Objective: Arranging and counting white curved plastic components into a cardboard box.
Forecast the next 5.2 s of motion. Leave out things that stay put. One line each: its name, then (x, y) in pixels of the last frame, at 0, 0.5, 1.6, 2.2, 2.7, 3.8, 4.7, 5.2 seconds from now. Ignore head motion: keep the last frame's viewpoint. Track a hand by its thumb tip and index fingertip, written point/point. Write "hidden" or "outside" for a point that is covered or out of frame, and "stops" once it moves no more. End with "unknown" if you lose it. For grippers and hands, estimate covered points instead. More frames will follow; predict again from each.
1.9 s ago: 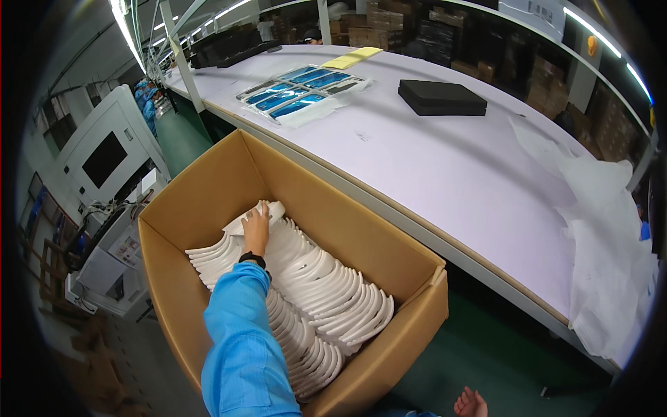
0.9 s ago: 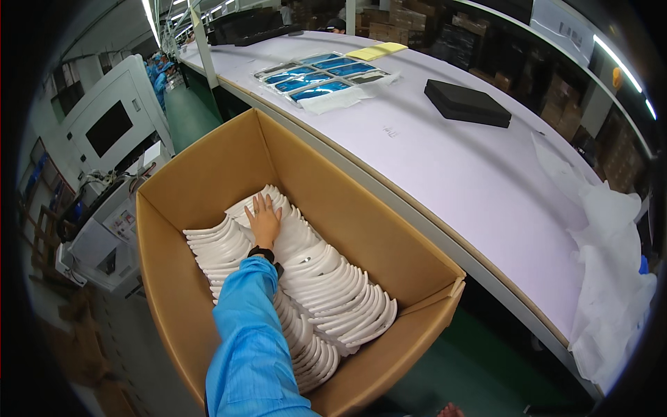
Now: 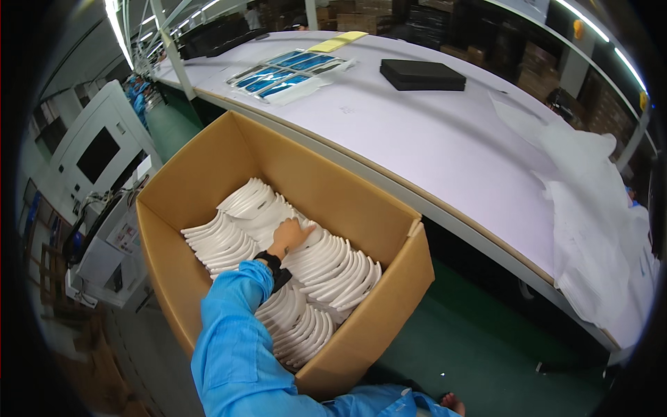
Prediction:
white curved plastic piece: hidden hidden (496, 287) (486, 385) (584, 143) (248, 206) (257, 208) (257, 208)
left hand: (313, 226)/(296, 224) (308, 233)/(293, 225) (357, 166)/(361, 157) (460, 391)/(481, 373) (461, 190)/(471, 164) (265, 209)/(265, 202) (311, 240)/(293, 231) (313, 242)/(298, 226)
right hand: (465, 387)/(458, 385) (456, 399)/(450, 399) (492, 289)/(493, 290) (490, 391)/(498, 376) (505, 344)/(516, 324) (447, 384)/(445, 383) stops

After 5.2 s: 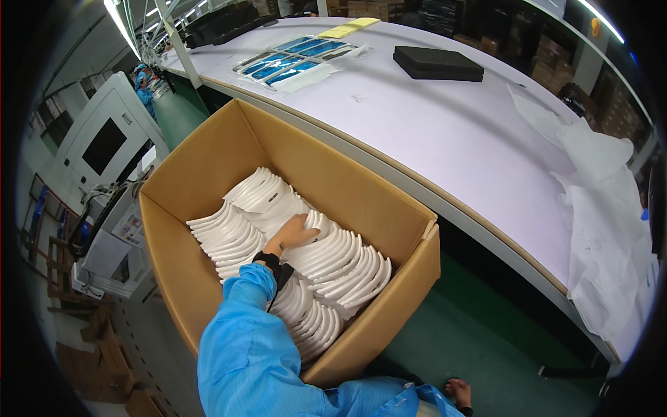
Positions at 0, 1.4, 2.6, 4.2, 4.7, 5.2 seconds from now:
small stack of white curved pieces: (303, 231) (300, 209) (278, 200) stops
small stack of white curved pieces: (330, 259) (330, 259) (330, 259) (334, 255) (300, 222) (295, 218)
left hand: (323, 234)/(309, 216) (308, 222)/(302, 182) (296, 202)/(277, 185) (348, 259)/(341, 221) (312, 231)/(308, 192) (310, 225)/(299, 191)

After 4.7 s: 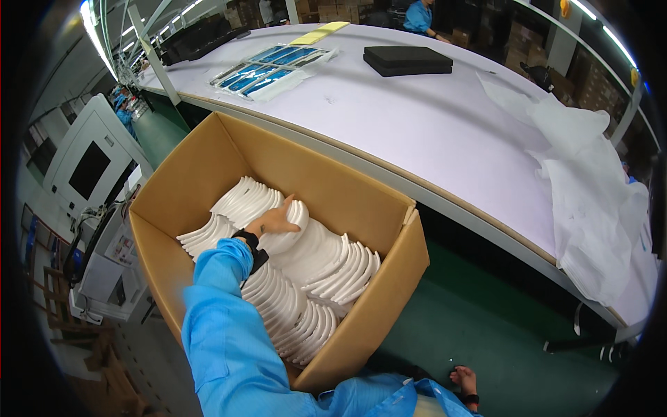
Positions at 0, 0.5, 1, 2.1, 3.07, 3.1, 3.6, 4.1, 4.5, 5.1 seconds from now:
small stack of white curved pieces: (340, 271) (340, 271) (340, 271) (346, 266) (345, 267) (345, 267) (321, 242) (321, 247) (302, 252) (303, 239)
left hand: (299, 232)/(291, 194) (296, 227)/(283, 194) (291, 212)/(270, 205) (370, 290)/(350, 251) (361, 273)/(341, 242) (361, 273)/(341, 243) (333, 249)/(319, 230) (332, 249)/(332, 241) (312, 247)/(314, 248) (312, 224)/(313, 235)

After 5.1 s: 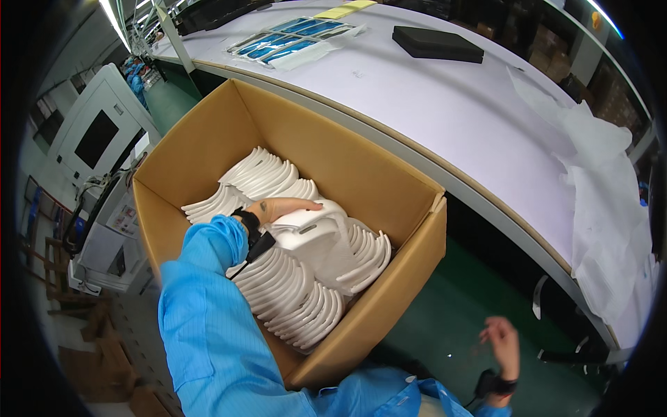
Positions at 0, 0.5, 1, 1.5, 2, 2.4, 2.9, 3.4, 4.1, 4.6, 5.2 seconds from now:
small stack of white curved pieces: (310, 221) (298, 213) (288, 212) (283, 220) (268, 205) (303, 212) (307, 211) (305, 213) (305, 217) (311, 217) (313, 219)
white curved plastic piece: hidden hidden hidden hidden hidden hidden (505, 269) (505, 269) (482, 255) (486, 291) (491, 319)
thin white foam sheet: (331, 255) (331, 255) (331, 255) (331, 251) (329, 244) (331, 245) (339, 243) stops
left hand: (320, 206)/(320, 217) (319, 198)/(314, 207) (314, 201)/(310, 201) (305, 206)/(306, 207) (293, 188)/(294, 198) (319, 218)/(312, 191) (325, 226)/(313, 193) (314, 198)/(305, 185) (317, 208)/(301, 193) (312, 223)/(306, 223) (323, 224)/(315, 206)
right hand: (490, 327)/(487, 323) (351, 270)/(346, 256) (341, 274)/(345, 243) (325, 243)/(344, 236) (342, 249)/(366, 238) (340, 230)/(362, 214) (487, 374)/(485, 336) (461, 364)/(461, 358) (479, 271)/(481, 265) (490, 310)/(487, 305) (487, 336)/(486, 331)

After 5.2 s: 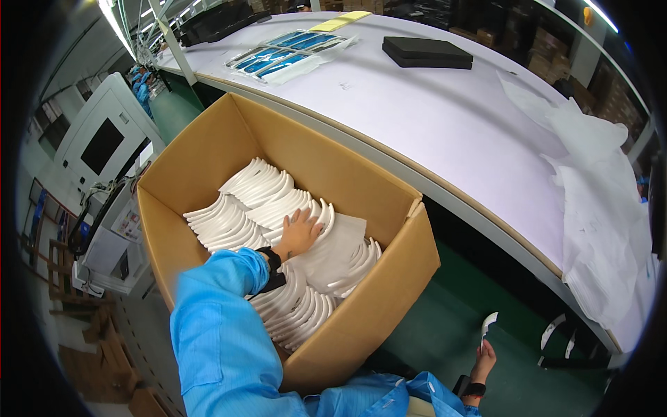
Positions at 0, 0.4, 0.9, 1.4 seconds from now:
white curved plastic piece: (487, 327) (492, 340) (492, 346) (490, 350)
left hand: (320, 231)/(313, 213) (316, 224)/(314, 202) (322, 240)/(318, 232) unknown
right hand: (485, 345)/(484, 340) (488, 357)/(488, 352) (486, 362)/(485, 357) (484, 366)/(484, 361)

